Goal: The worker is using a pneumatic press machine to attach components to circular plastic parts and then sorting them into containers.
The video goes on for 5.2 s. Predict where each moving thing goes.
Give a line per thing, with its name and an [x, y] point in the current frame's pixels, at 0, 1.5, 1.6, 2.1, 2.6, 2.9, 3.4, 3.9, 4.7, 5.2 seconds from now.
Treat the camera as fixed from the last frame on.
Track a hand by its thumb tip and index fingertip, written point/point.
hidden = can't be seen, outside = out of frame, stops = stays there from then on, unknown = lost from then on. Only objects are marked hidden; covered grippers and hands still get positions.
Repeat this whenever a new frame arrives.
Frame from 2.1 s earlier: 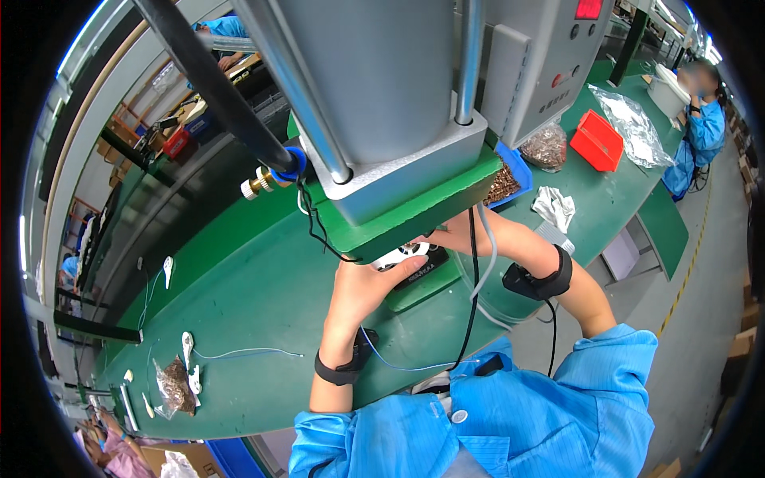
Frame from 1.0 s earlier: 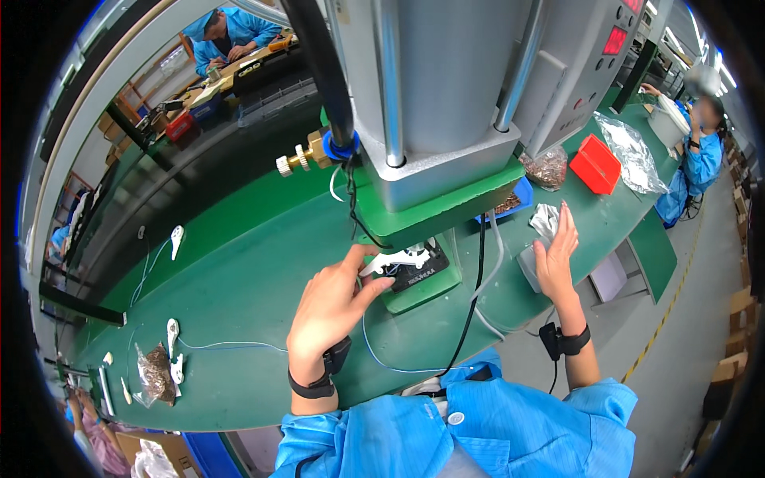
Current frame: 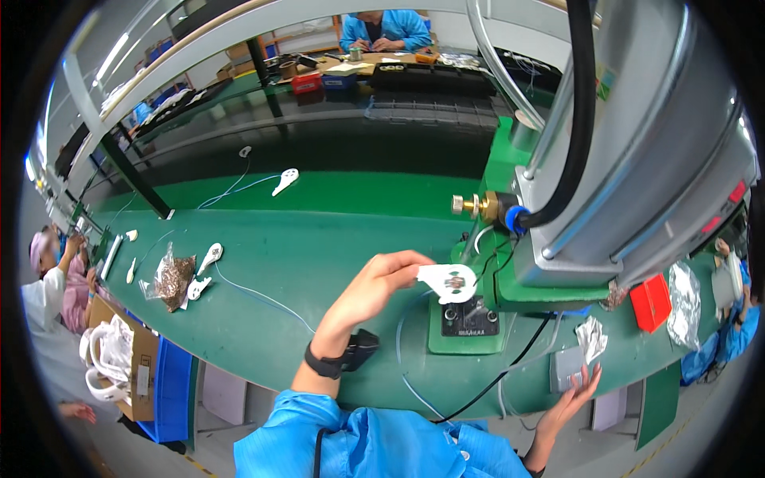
white round plastic part with blue wire: [449, 282] [416, 154] [416, 154] [416, 154] [416, 154] [416, 154] hidden hidden hidden hidden
white round plastic part with blue wire: [287, 179] [287, 179] [287, 179] [287, 179] [371, 172] [371, 171] [447, 290] [509, 280] [520, 268] [512, 266]
left hand: [422, 269]/[433, 270] [445, 297]/[433, 275] [447, 298]/[434, 276] [447, 282]/[434, 262] [384, 194]/[373, 172] [359, 178]/[360, 171] [422, 318]/[418, 274] [461, 301]/[461, 268] [467, 305]/[470, 272] [477, 302]/[471, 282]
right hand: [576, 387]/[600, 368] [518, 318]/[524, 304] [516, 317]/[522, 304] [512, 303]/[524, 288] [585, 368]/[592, 352] [579, 340]/[584, 330] [553, 296]/[558, 291] [565, 281]/[566, 275] [500, 283]/[497, 270] [496, 293]/[493, 276]

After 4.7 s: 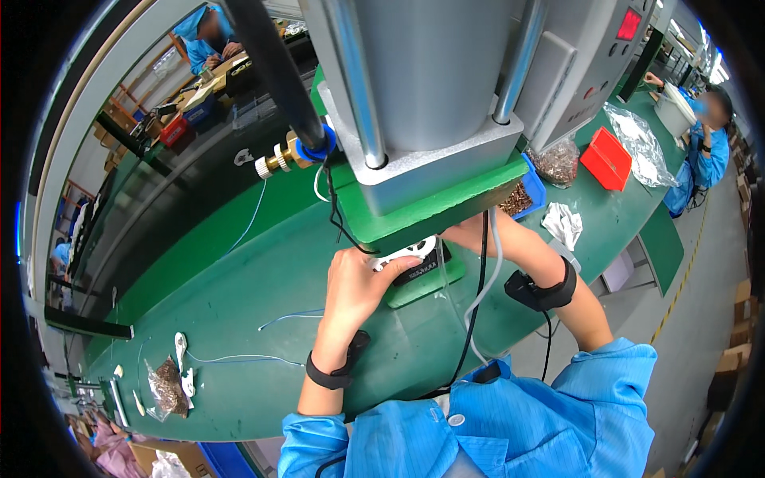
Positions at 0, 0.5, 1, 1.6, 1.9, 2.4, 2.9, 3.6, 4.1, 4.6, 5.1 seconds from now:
white round plastic part with blue wire: [409, 251] [394, 255] [399, 253] [363, 279] [290, 216] hidden hidden hidden hidden hidden hidden
white round plastic part with blue wire: [244, 157] [244, 157] [244, 157] [244, 157] [244, 157] [244, 157] hidden hidden [369, 258] [420, 247] [422, 242]
left hand: [412, 266]/[397, 230] [419, 259]/[403, 241] [388, 265]/[379, 256] [393, 261]/[383, 260] [298, 232]/[299, 239] [362, 140]/[345, 134] [324, 173]/[325, 173] [360, 278]/[333, 267] [390, 258]/[364, 224] [434, 256]/[406, 226] [426, 255]/[400, 227]
right hand: [431, 230]/[421, 217] [434, 239]/[423, 222] [542, 238]/[559, 205] [530, 228]/[531, 191] [548, 237]/[551, 198] [562, 270]/[571, 233] [555, 270]/[561, 236] [490, 193]/[491, 190] [495, 178]/[496, 170] [495, 188]/[492, 177] [490, 194]/[486, 187]

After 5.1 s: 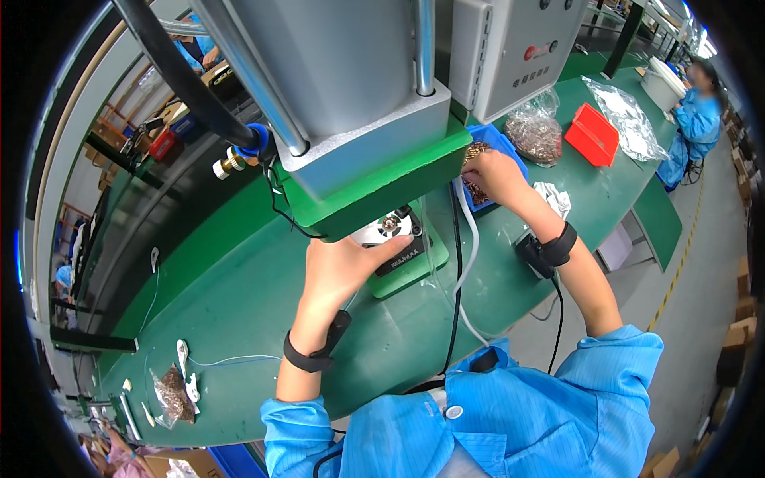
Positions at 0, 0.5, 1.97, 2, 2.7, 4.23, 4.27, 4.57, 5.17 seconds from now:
white round plastic part with blue wire: [385, 228] [383, 234] [383, 242] [384, 240] [387, 239] [306, 135] [306, 135] hidden hidden
white round plastic part with blue wire: [154, 257] [154, 257] [154, 257] [154, 257] [154, 257] [232, 273] [233, 294] [298, 309] [381, 235]
left hand: [403, 243]/[377, 218] [404, 243]/[378, 215] [378, 247]/[363, 225] [378, 246]/[365, 225] [360, 236]/[366, 234] [247, 286]/[239, 275] [250, 305]/[239, 293] [310, 320]/[294, 292] [398, 253]/[372, 220]
right hand: [471, 178]/[467, 172] [484, 166]/[480, 157] [540, 231]/[557, 197] [543, 232]/[560, 198] [553, 241]/[574, 200] [507, 205]/[503, 188] [500, 197]/[497, 183] [474, 182]/[474, 179] [483, 163]/[479, 154]

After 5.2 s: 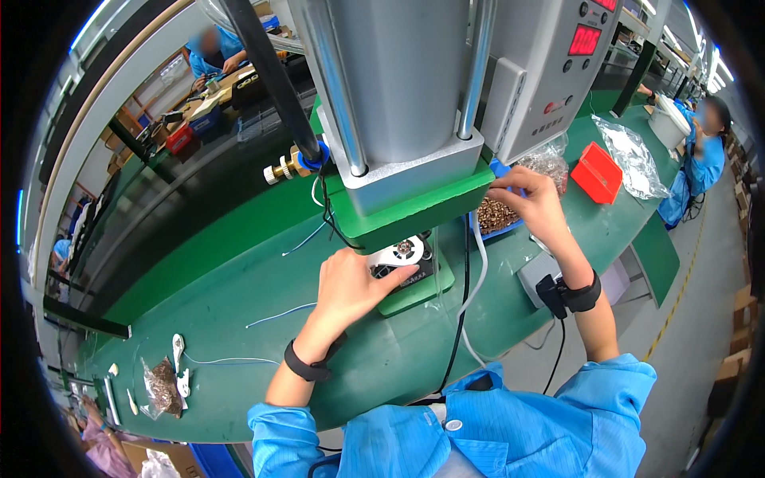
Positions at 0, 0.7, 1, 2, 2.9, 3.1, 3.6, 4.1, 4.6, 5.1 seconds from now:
white round plastic part with blue wire: [399, 252] [398, 256] [394, 259] [371, 232] [258, 172] [258, 172] hidden hidden hidden hidden
white round plastic part with blue wire: [178, 347] [178, 347] [178, 347] [178, 347] [181, 326] [255, 236] [405, 251] [407, 251] [403, 257] [399, 258]
left hand: [408, 272]/[386, 239] [408, 271]/[392, 238] [397, 270]/[376, 243] [341, 234]/[353, 230] [185, 320]/[172, 321] [256, 240]/[256, 234] [420, 271]/[402, 227] [419, 273]/[399, 232] [424, 270]/[400, 252] [425, 270]/[402, 249]
right hand: [494, 195]/[492, 186] [426, 245]/[414, 231] [552, 251]/[583, 219] [494, 208]/[492, 202] [497, 199]/[497, 194] [506, 196]/[505, 189] [508, 216]/[503, 206] [451, 229]/[448, 219] [410, 243]/[399, 228] [404, 248]/[396, 234]

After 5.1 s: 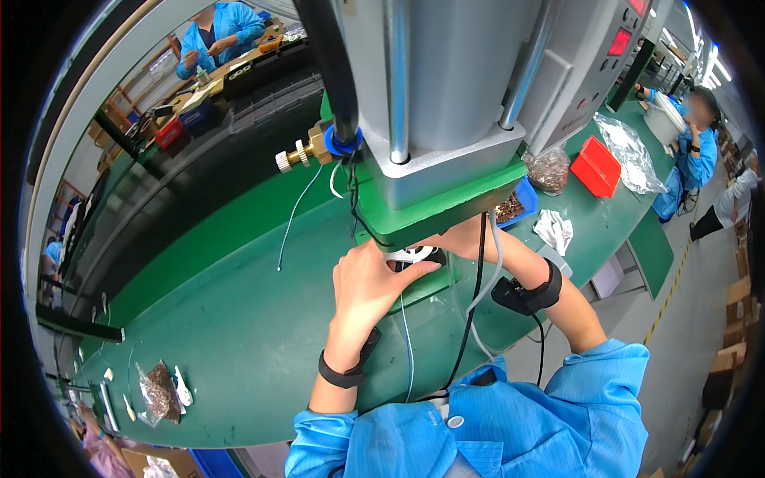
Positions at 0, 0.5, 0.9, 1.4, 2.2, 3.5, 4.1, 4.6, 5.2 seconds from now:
white round plastic part with blue wire: [410, 255] [405, 256] [406, 257] [408, 253] [415, 256] [429, 243] [436, 243] [441, 245] [337, 257]
crumpled white tissue: [553, 229] [553, 229] [553, 229] [553, 229] [553, 229] [594, 215] [573, 237] [571, 221] [549, 226]
left hand: [434, 266]/[409, 244] [431, 268]/[404, 237] [432, 268]/[400, 238] [434, 268]/[399, 236] [369, 270]/[363, 271] [365, 256]/[367, 263] [367, 251]/[370, 268] [369, 251]/[374, 269] [275, 252]/[282, 263]
right hand: [411, 243]/[403, 229] [417, 245]/[408, 231] [412, 247]/[413, 227] [431, 250]/[432, 226] [566, 233]/[576, 210] [587, 223]/[581, 219] [573, 234]/[572, 235] [570, 220]/[569, 204] [591, 230]/[583, 207]

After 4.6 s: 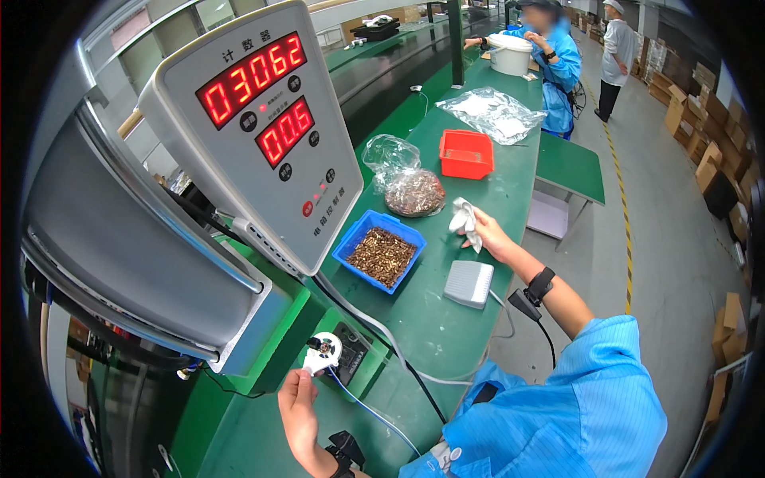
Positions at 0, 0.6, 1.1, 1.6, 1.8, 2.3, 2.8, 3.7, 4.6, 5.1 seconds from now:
white round plastic part with blue wire: [322, 354] [261, 402] hidden hidden hidden hidden hidden hidden hidden hidden
crumpled white tissue: [465, 222] [447, 243] stops
white tissue sheet: hidden hidden [509, 126] [509, 126] [503, 134] [530, 125] [485, 227] [468, 193] [468, 207] [478, 204]
left hand: [303, 370]/[319, 379] [244, 405]/[255, 409] [218, 382]/[215, 386] [259, 441]/[238, 431] [277, 467]/[257, 459] [271, 477]/[255, 460] [269, 460]/[247, 459] [256, 443]/[229, 439] [259, 445]/[233, 442] unknown
right hand: [465, 220]/[458, 205] [488, 215]/[471, 199] [514, 217]/[512, 184] [505, 143]/[507, 131] [500, 146]/[502, 141] [532, 120]/[533, 113] [483, 220]/[481, 213] [472, 217]/[471, 204] [471, 209]/[468, 191] [472, 208]/[474, 199]

